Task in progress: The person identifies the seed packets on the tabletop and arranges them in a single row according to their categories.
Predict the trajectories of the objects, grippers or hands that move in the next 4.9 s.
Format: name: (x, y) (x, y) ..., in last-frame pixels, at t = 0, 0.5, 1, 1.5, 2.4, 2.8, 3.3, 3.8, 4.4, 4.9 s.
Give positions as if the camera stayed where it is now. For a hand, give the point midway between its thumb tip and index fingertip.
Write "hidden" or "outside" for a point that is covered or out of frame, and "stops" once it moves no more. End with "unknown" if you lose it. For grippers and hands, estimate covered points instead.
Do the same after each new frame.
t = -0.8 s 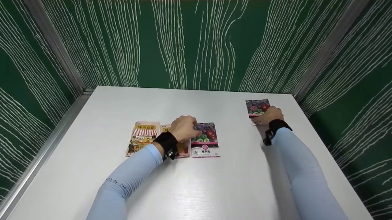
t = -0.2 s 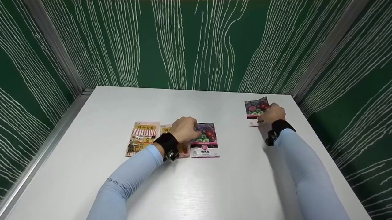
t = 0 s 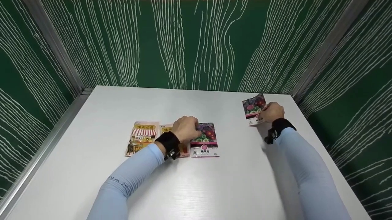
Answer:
purple and pink vegetable seed packet: (256, 110) (250, 109) (242, 105) (229, 105) (218, 112) (220, 116) (224, 120) (229, 128) (235, 137) (235, 138)
left hand: (207, 130) (209, 128) (211, 121) (212, 112) (217, 111) (218, 114) (219, 120) (212, 122) (205, 121) (200, 120)
right hand: (269, 113) (261, 111) (254, 107) (242, 108) (229, 115) (233, 111) (238, 116) (243, 123) (248, 131) (250, 133)

